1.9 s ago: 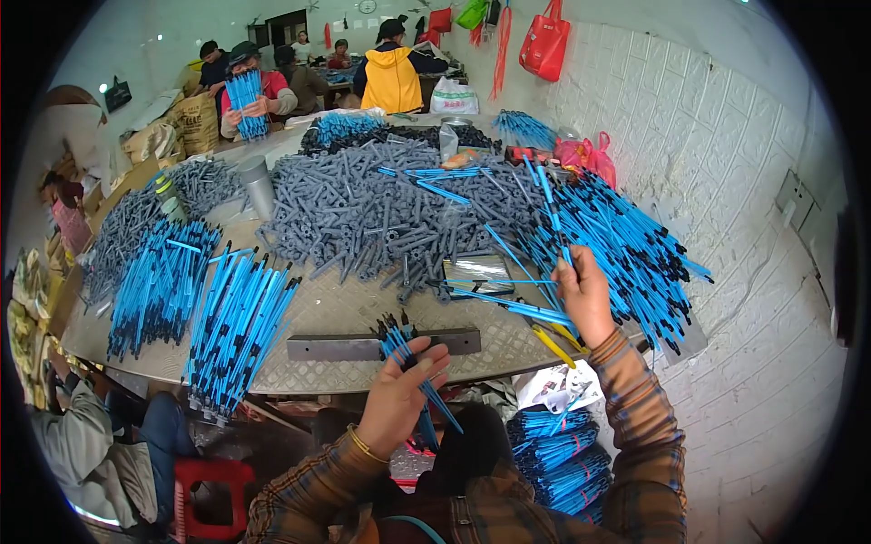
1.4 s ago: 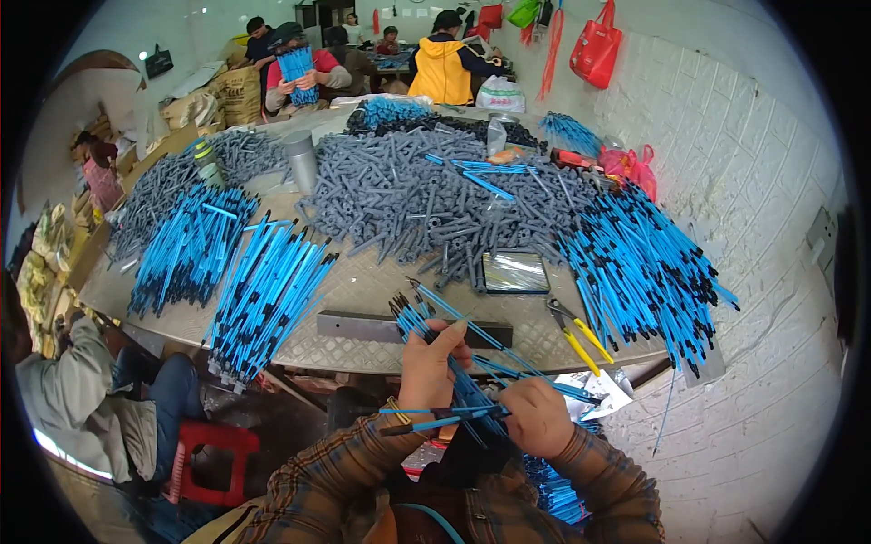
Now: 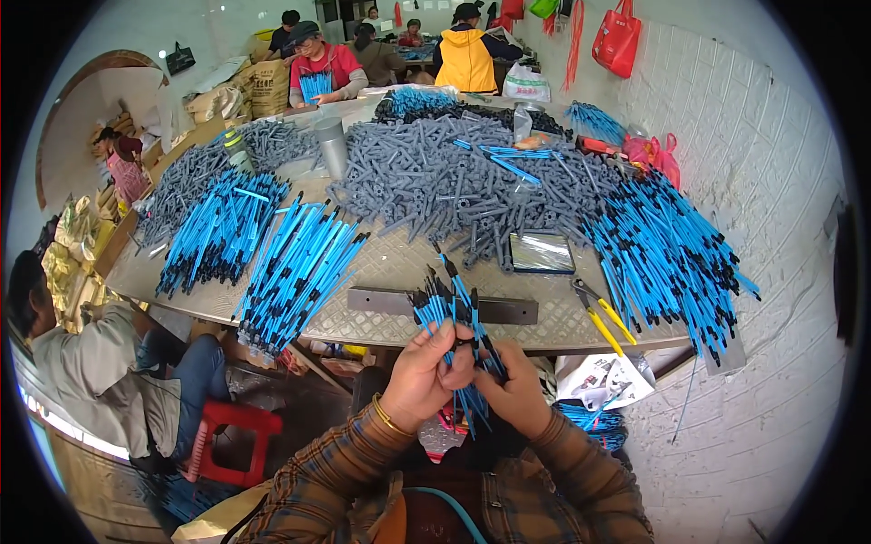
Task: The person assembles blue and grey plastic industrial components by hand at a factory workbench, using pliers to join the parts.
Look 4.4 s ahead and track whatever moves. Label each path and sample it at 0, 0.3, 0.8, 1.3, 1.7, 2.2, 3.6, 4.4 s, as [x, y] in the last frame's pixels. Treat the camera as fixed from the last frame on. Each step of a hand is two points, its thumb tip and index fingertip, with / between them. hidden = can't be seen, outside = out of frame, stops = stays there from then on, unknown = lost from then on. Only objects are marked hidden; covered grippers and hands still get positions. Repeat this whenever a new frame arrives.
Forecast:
bundle of blue ribs with black tips: [446, 333] [426, 336] [439, 332] [423, 334] [407, 330] [410, 329] [380, 357] [412, 351]
handful of blue ribs with black tips: [470, 320] [492, 336] [481, 332] hidden hidden hidden [568, 336] hidden
left hand: [441, 326]/[462, 337] [438, 328]/[454, 324] [462, 343]/[464, 330] [441, 321]/[438, 310] [404, 303]/[412, 303] [390, 296]/[405, 301] [395, 360]/[405, 345] [447, 350]/[444, 340]
right hand: [481, 368]/[487, 348] [494, 362]/[494, 350] [486, 368]/[484, 359] [474, 410]/[476, 391] [467, 423]/[468, 407] [455, 419]/[455, 396] [555, 367]/[523, 374] [463, 433]/[458, 406]

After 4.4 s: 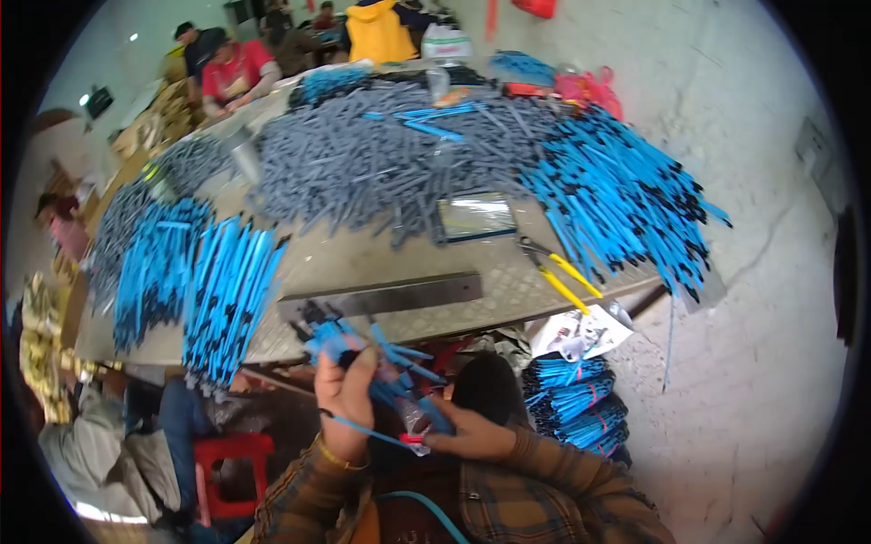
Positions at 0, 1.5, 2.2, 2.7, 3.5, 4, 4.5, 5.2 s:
bundle of blue ribs with black tips: [354, 356] [351, 331] [328, 327] [374, 316] [347, 392] [357, 449] [347, 462] [344, 475]
handful of blue ribs with black tips: hidden [542, 176] [395, 316] hidden hidden hidden hidden hidden
left hand: [386, 352]/[380, 342] [370, 349]/[379, 320] [345, 313]/[345, 307] [381, 305]/[387, 291] [364, 424]/[379, 405] [368, 472]/[399, 445] [343, 435]/[390, 459] [340, 447]/[388, 475]
right hand: [431, 429]/[422, 399] [577, 248]/[586, 260] [454, 383]/[453, 377] [466, 363]/[461, 344] [436, 397]/[424, 387] [449, 401]/[423, 375] [426, 447]/[382, 399] [421, 468]/[377, 405]

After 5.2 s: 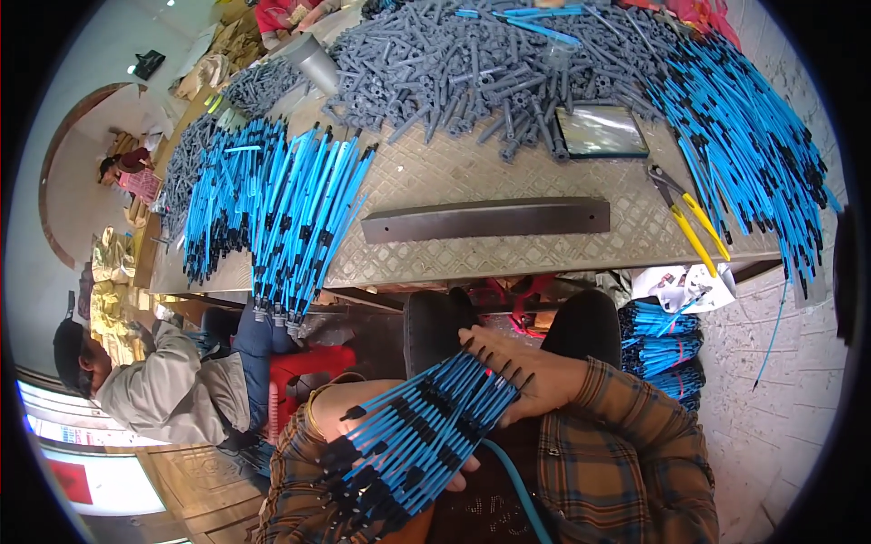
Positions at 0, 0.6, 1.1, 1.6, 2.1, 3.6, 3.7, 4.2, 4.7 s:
bundle of blue ribs with black tips: [419, 435] [451, 385] [446, 369] [471, 303] [479, 280] [468, 268] [468, 266] [471, 270] [472, 274]
thin metal wire: hidden hidden hidden hidden hidden [471, 238] [472, 237] [468, 248] [474, 261]
left hand: [420, 413]/[469, 451] [439, 439]/[470, 431] [445, 428]/[469, 417] [491, 341]/[510, 316] [495, 320]/[512, 302] [488, 288]/[497, 269] [489, 289]/[499, 271] [490, 293]/[504, 276] [493, 300]/[507, 279]
right hand: [503, 428]/[468, 350] [531, 342]/[450, 307] [546, 270]/[455, 260] [567, 149]/[553, 134] [602, 149]/[606, 144] [529, 250]/[510, 229] [525, 254]/[506, 232] [520, 263]/[500, 248] [514, 267]/[496, 255]

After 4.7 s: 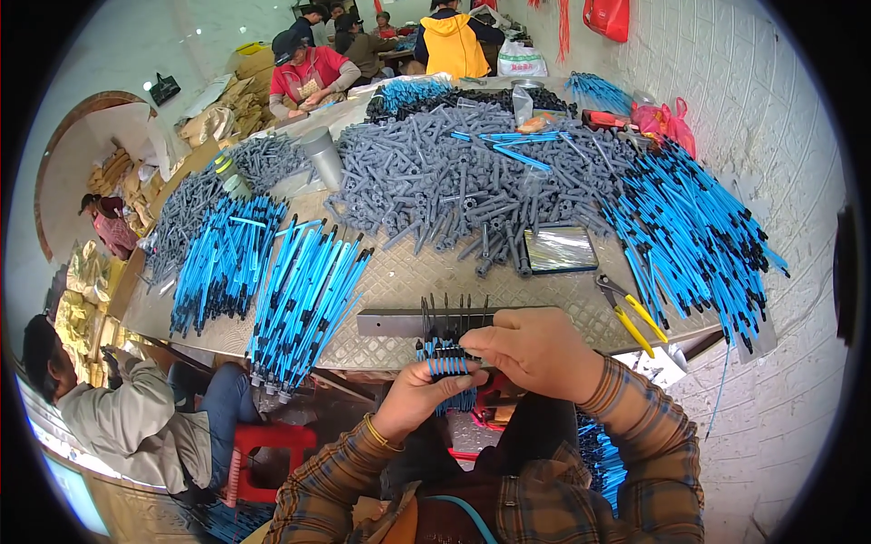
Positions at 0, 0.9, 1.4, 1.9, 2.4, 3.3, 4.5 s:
thin metal wire: [456, 348] hidden hidden hidden hidden hidden [446, 364]
right hand: [486, 353]/[473, 344] [465, 355]/[467, 344] [446, 362]/[441, 348] [443, 357]/[448, 352] [558, 240]/[562, 237] [559, 245]/[563, 240] [498, 363]/[491, 350]

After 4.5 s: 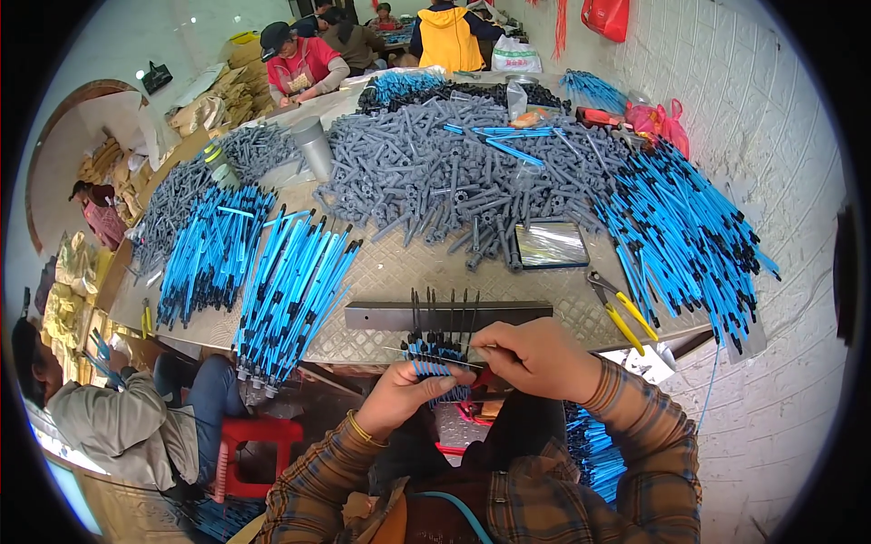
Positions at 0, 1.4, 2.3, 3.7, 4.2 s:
thin metal wire: [435, 358] [436, 360] [447, 379] stops
left hand: [450, 383]/[463, 373] [456, 387]/[470, 374] [454, 394]/[465, 383] stops
right hand: [489, 358]/[482, 344] [466, 358]/[460, 332] [466, 360]/[455, 347] [460, 357]/[448, 338] [460, 355]/[443, 340]

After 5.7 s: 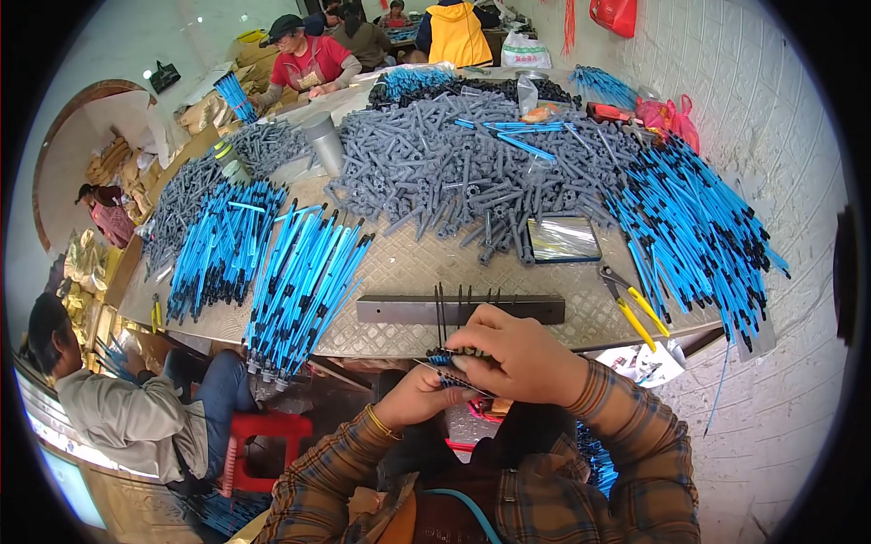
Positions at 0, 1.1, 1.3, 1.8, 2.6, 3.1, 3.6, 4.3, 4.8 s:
thin metal wire: [452, 377] [453, 356] [453, 352] [463, 358] [452, 361] stops
right hand: [467, 363]/[456, 349] [439, 353]/[439, 341] [454, 331]/[457, 323] [486, 340]/[490, 329] [563, 238]/[566, 235] [542, 294]/[536, 285] unknown

